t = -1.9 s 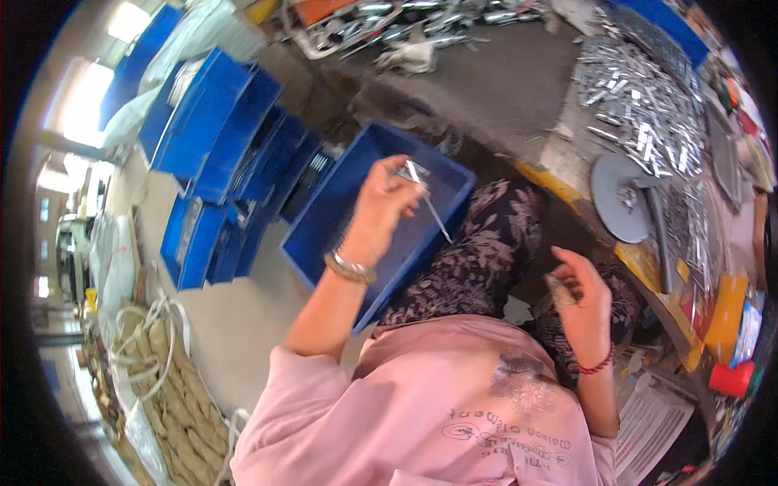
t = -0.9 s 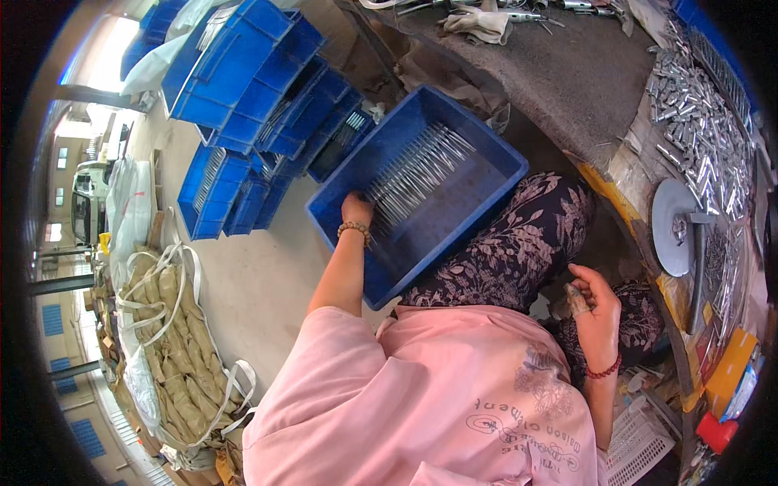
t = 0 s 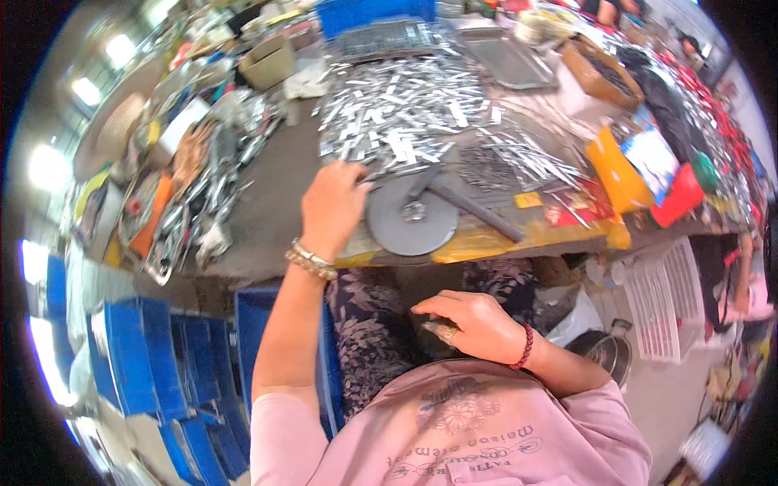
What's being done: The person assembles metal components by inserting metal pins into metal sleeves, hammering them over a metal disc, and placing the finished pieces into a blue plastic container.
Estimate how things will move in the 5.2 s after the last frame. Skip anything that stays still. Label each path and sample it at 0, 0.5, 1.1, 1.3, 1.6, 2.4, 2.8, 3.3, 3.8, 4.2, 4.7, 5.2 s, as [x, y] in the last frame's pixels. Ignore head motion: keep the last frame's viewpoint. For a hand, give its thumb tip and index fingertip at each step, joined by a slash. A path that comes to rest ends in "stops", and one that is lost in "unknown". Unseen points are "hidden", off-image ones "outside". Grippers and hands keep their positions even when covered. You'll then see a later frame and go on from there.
dark-handled hammer: [462, 203] [462, 203] [462, 203] [462, 203] [462, 203] [462, 203] [462, 203] [462, 203] [462, 203] [462, 203] [452, 228] [447, 217]
silver metal sleeve: [363, 179] [384, 230] [372, 246] [386, 241] [401, 242] [403, 239] [405, 239] [404, 240] [399, 238] [396, 237] [407, 238] [407, 237]
thin metal rod: hidden [566, 194] [457, 229] [416, 242] [426, 239] [422, 239] [426, 235] [425, 236] [424, 236] [424, 236] [432, 236] [435, 234]
left hand: [366, 186]/[361, 177] [374, 236]/[371, 230] [365, 249]/[366, 242] [379, 246]/[380, 238] [395, 247]/[395, 236] [393, 246]/[395, 233] [396, 246]/[397, 235] [393, 245]/[395, 235] [393, 244]/[394, 234] [385, 246]/[387, 235] [395, 243]/[397, 230] [393, 243]/[395, 233]
right hand: [435, 328]/[421, 309] [567, 211]/[571, 201] [438, 228]/[442, 211] [433, 241]/[429, 229] [461, 246]/[450, 239] [452, 238]/[439, 234] [445, 224]/[443, 215] [428, 242]/[418, 227] [422, 245]/[420, 242] [454, 220]/[448, 192] [480, 246]/[451, 210] [474, 241]/[440, 206]

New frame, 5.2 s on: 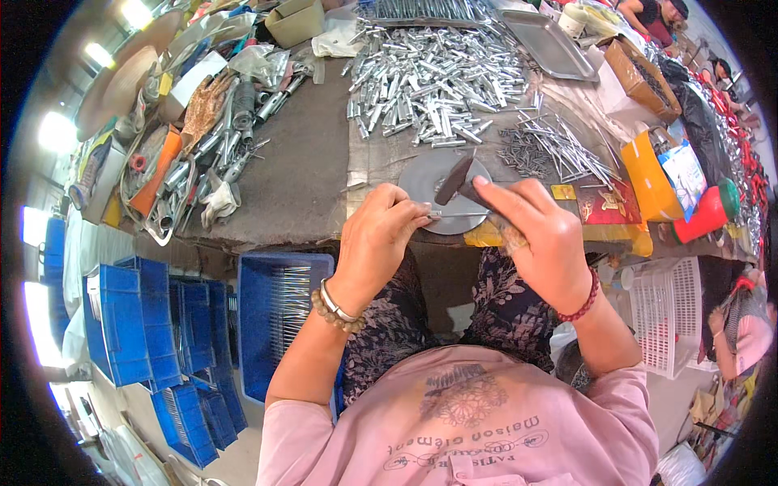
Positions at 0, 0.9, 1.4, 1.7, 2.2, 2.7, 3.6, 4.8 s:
silver metal sleeve: [433, 215] [431, 219] [312, 281] hidden hidden hidden hidden hidden
thin metal rod: [463, 215] [444, 255] [341, 312] hidden hidden hidden hidden hidden
silver metal sleeve: hidden hidden hidden hidden hidden hidden [342, 126] [433, 219]
left hand: [418, 220]/[421, 209] [420, 242]/[400, 206] [319, 296]/[298, 283] [278, 356]/[268, 359] [285, 362]/[280, 360] [234, 302]/[238, 305] [344, 138]/[337, 120] [422, 225]/[420, 212]
right hand: [508, 227]/[478, 186] [455, 286]/[446, 267] [453, 300]/[431, 265] [458, 298]/[431, 270] [452, 300]/[428, 275] [442, 312]/[426, 290] [535, 257]/[529, 239] [493, 234]/[484, 221]

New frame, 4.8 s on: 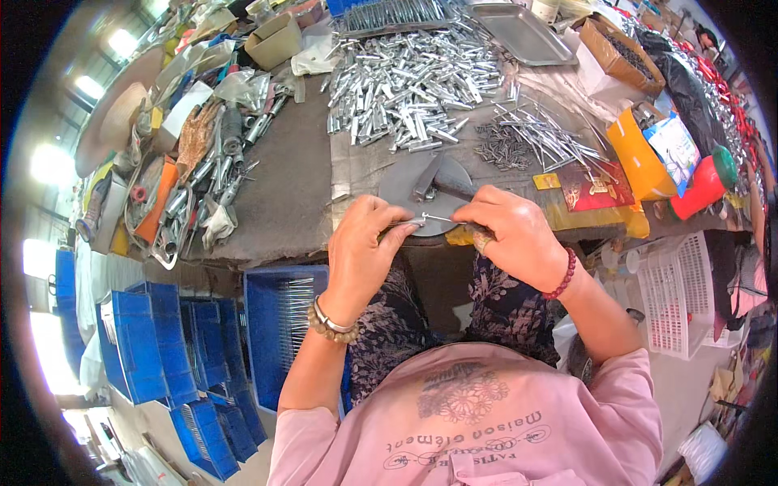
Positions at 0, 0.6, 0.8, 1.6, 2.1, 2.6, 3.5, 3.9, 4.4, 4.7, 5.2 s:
right hand: [477, 230]/[466, 218] [471, 224]/[466, 221] [466, 223]/[461, 220] [532, 176]/[526, 168] [452, 198]/[431, 180] [435, 215]/[408, 174] [433, 213]/[410, 177] [426, 222]/[394, 193] [418, 217]/[391, 188] [424, 217]/[395, 187] [488, 214]/[465, 173]

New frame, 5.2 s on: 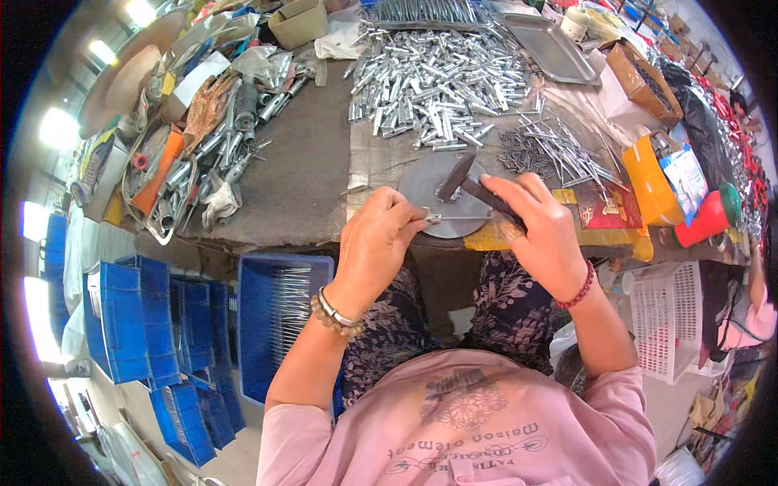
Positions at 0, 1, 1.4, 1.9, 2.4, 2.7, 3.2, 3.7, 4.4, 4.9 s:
silver metal sleeve: [433, 217] [431, 221] [432, 217] [429, 218] [420, 220] [419, 218] [408, 220] [429, 218] stops
thin metal rod: [466, 217] [462, 224] [467, 224] [458, 223] [448, 222] [441, 219] [432, 220] [451, 220] stops
left hand: [418, 223]/[416, 215] [417, 228]/[418, 218] [417, 224]/[424, 210] [415, 228]/[428, 213] [414, 228]/[418, 217] [410, 222]/[412, 213] [397, 223]/[398, 219] [425, 217]/[423, 215] stops
right hand: [506, 222]/[489, 179] [507, 237]/[477, 200] [499, 211]/[473, 180] [494, 232]/[483, 222] [479, 234]/[477, 226] [467, 235]/[470, 229] [457, 235]/[458, 231] [490, 232]/[474, 222] [481, 234]/[476, 230] [478, 230]/[466, 221]

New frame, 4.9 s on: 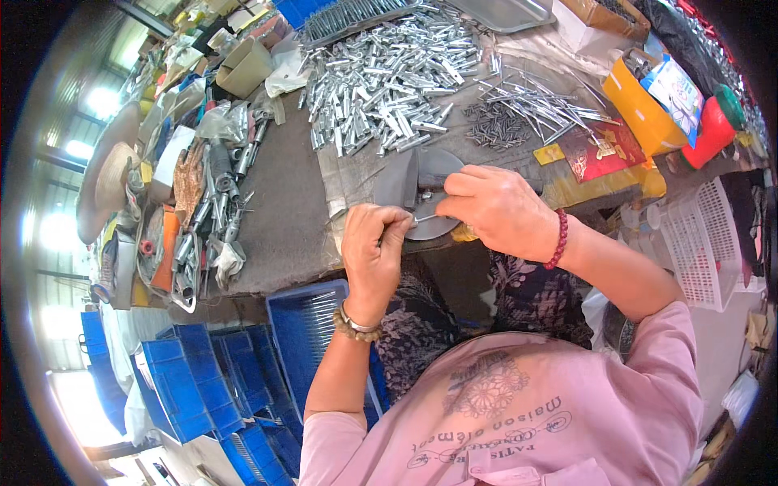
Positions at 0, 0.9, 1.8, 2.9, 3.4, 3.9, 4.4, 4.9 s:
dark-handled hammer: [440, 183] [447, 181] [446, 186] [460, 192] stops
silver metal sleeve: [411, 221] [413, 221] [416, 224] [360, 257] hidden hidden hidden hidden
thin metal rod: [429, 217] [447, 211] [446, 213] [400, 293] hidden hidden hidden hidden
left hand: [405, 220]/[402, 220] [402, 230]/[396, 222] [406, 232]/[400, 225] [371, 276]/[344, 261] [337, 384]/[333, 388] [344, 381]/[344, 383] [308, 210]/[296, 195] [406, 149]/[400, 135]
right hand: [464, 220]/[449, 215] [482, 189]/[451, 170] [489, 204]/[448, 183] [462, 286]/[435, 253] [471, 277]/[446, 259] [472, 286]/[449, 272] [455, 303]/[438, 288] [472, 298]/[454, 279]

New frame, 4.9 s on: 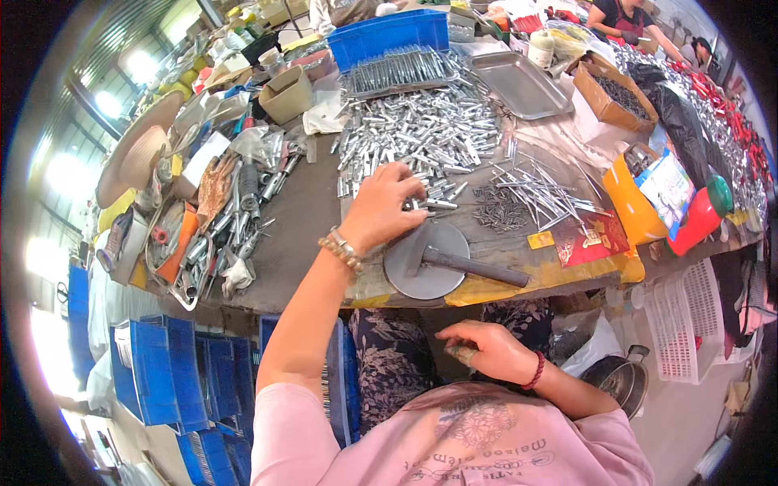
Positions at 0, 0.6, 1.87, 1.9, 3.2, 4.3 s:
handful of silver metal sleeves: [416, 203] [416, 204] [370, 253] [371, 253] [362, 242] [362, 242]
left hand: [418, 214]/[415, 200] [422, 214]/[422, 189] [377, 229]/[374, 220] [381, 225]/[380, 216] [348, 257]/[333, 230] [352, 262]/[337, 236]
right hand: [453, 354]/[440, 335] [540, 256]/[548, 219] [532, 259]/[540, 219] [531, 260]/[539, 219] [554, 212]/[554, 198] [484, 148]/[484, 141]

